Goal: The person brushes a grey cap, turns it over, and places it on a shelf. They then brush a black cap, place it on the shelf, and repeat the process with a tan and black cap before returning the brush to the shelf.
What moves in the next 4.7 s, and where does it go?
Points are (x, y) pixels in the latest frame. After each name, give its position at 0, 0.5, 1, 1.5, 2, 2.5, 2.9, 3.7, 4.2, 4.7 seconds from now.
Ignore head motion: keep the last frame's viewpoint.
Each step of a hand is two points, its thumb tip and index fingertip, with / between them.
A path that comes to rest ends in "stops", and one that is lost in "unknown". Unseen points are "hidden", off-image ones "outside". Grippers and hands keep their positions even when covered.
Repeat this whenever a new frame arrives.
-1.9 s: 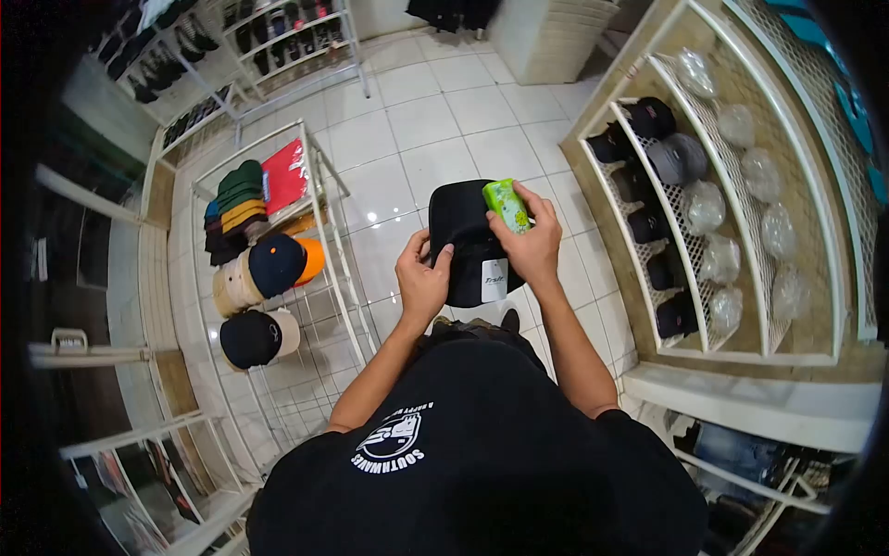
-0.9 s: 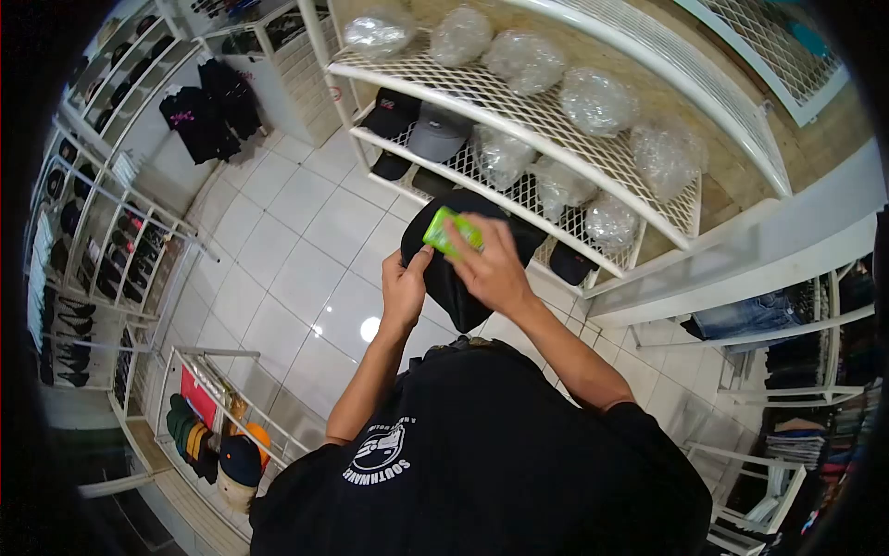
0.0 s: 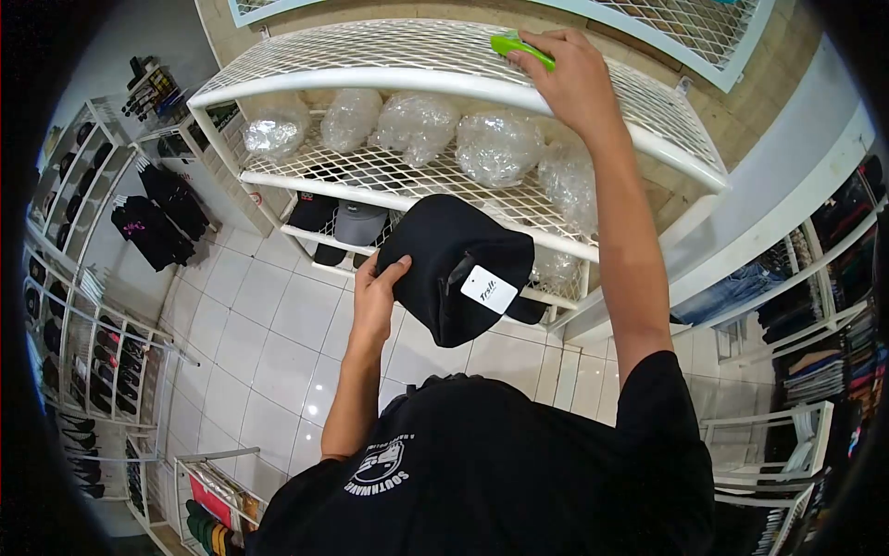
black cap with white logo: (453, 267) (399, 302) (351, 318) (296, 307) (322, 319) (345, 317) (354, 292) (332, 303) (320, 310) (299, 319)
crumpled clear plastic wad: (419, 225) (419, 225) (419, 225) (419, 225) (419, 225) (419, 225) (406, 224) (389, 263) (356, 293) (328, 295)
left hand: (406, 254)/(411, 245) (384, 329)/(384, 311) (356, 349)/(353, 331) (299, 334)/(302, 326) (319, 337)/(322, 339) (323, 330)/(324, 337) (341, 312)/(343, 325) (328, 318)/(331, 329) (321, 332)/(327, 332) (294, 321)/(302, 310)
right hand: (515, 51)/(524, 29) (412, 305)/(424, 286) (377, 324)/(388, 312) (361, 284)/(370, 267) (357, 297)/(380, 275) (403, 287)/(431, 269) (399, 237)/(419, 204) (390, 273)/(416, 260) (350, 318)/(360, 298) (331, 336)/(326, 286)

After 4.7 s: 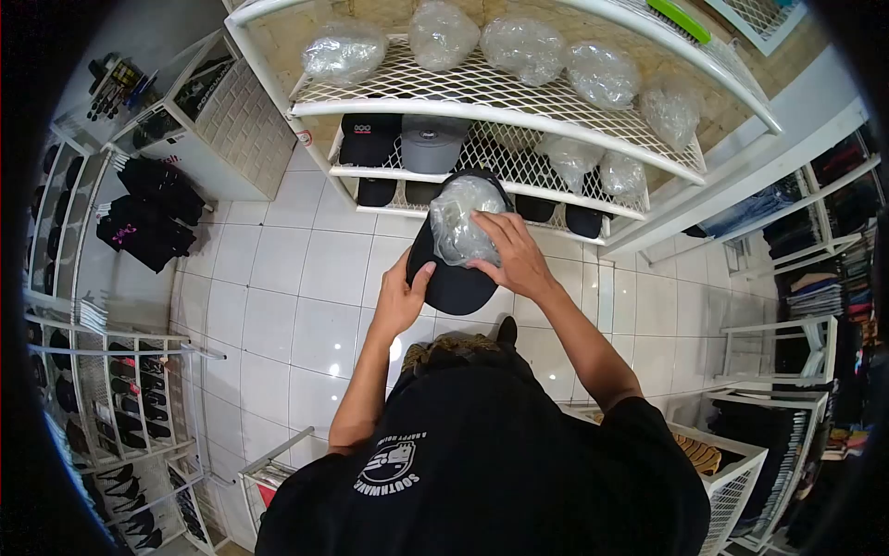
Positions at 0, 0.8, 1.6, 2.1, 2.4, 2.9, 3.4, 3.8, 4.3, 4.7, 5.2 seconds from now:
black cap with white logo: (457, 250) (461, 264) (450, 248) (499, 195) (499, 163) (501, 154) (502, 152) (502, 138) stops
crumpled clear plastic wad: (465, 221) (481, 235) (461, 224) hidden hidden hidden hidden hidden hidden hidden hidden
left hand: (431, 258)/(430, 244) (424, 267)/(427, 253) (430, 260)/(429, 238) (468, 238)/(451, 211) (480, 185)/(469, 176) (490, 174)/(471, 164) (496, 178)/(477, 156) (495, 207)/(474, 186) (444, 408)/(439, 408) (415, 511)/(412, 505) outside
right hand: (473, 267)/(474, 209) (490, 264)/(537, 179) (441, 265)/(455, 243) (526, 208)/(521, 200) (529, 164)/(522, 158) (508, 179)/(527, 174) (507, 174)/(524, 174) (512, 202)/(525, 198) (467, 376)/(460, 368) (399, 498)/(393, 492) outside

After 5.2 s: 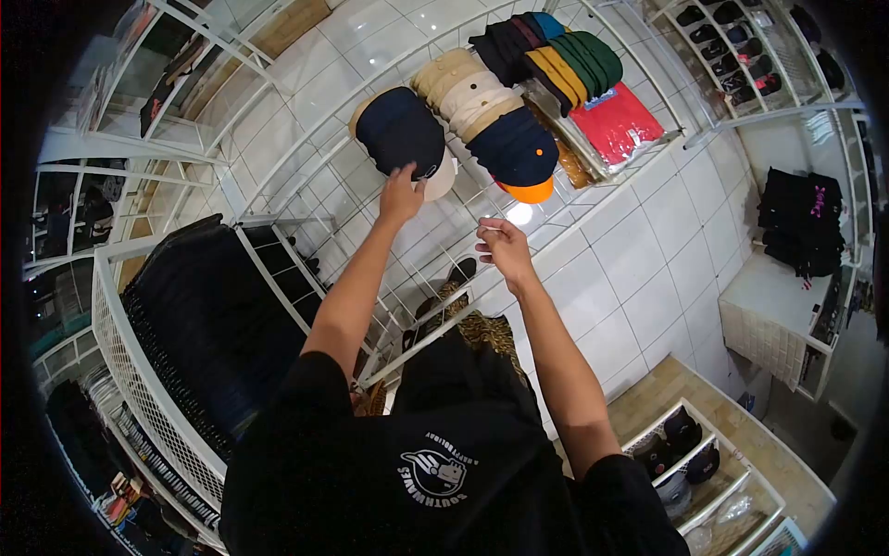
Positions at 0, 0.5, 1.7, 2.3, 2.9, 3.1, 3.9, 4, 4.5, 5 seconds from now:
green brush: outside outside outside outside outside outside outside outside (639, 527) (613, 545)
black cap with tan brim: (420, 154) (436, 175) (614, 548) outside outside outside (569, 534) (578, 526) (633, 512) (618, 515)
left hand: (422, 179)/(409, 157) (449, 187)/(437, 171) (644, 545)/(638, 543) outside outside outside outside/(576, 540) (612, 551)/(591, 527) (674, 521)/(640, 518) (662, 526)/(625, 519)
right hand: (480, 227)/(477, 220) (476, 245)/(474, 241) outside/(607, 555) outside outside outside outside outside (646, 528)/(655, 545) (625, 544)/outside

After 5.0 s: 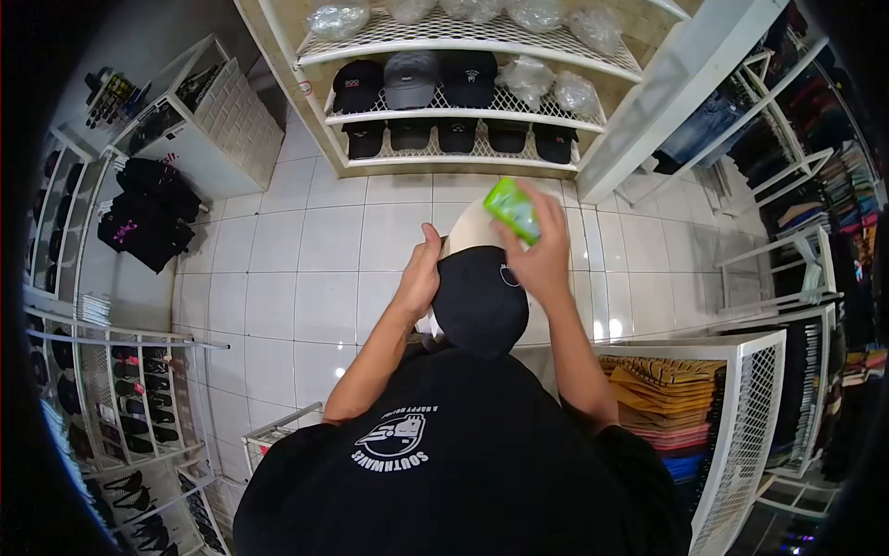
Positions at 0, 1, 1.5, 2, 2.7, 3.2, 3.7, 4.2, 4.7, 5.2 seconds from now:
green brush: (514, 210) (525, 269) (558, 260) (569, 256) (535, 277) (558, 260) (562, 272) (563, 279) (569, 267) (541, 291)
black cap with tan brim: (479, 282) (507, 307) (510, 304) (502, 309) (506, 315) (503, 308) (503, 311) (506, 310) (506, 315) (497, 312)
left hand: (431, 219)/(475, 240) (483, 258)/(504, 271) (481, 258)/(505, 270) (481, 269)/(500, 282) (489, 271)/(507, 280) (481, 267)/(499, 278) (485, 273)/(503, 288) (474, 272)/(496, 282) (485, 272)/(506, 283) (468, 266)/(492, 277)
right hand: (497, 224)/(516, 183) (511, 282)/(524, 239) (538, 270)/(567, 235) (546, 262)/(577, 230) (533, 277)/(560, 240) (536, 269)/(563, 235) (540, 277)/(573, 245) (543, 287)/(575, 254) (542, 277)/(570, 245) (525, 299)/(553, 261)

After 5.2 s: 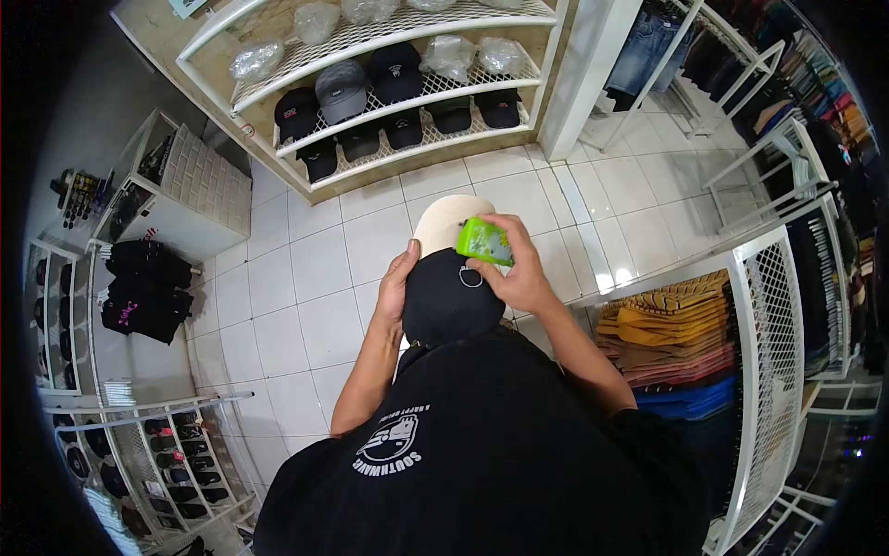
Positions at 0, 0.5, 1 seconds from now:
green brush: (486, 242) (524, 213) (507, 218)
right hand: (474, 254)/(489, 209) (504, 222)/(527, 189) (490, 234)/(505, 191)

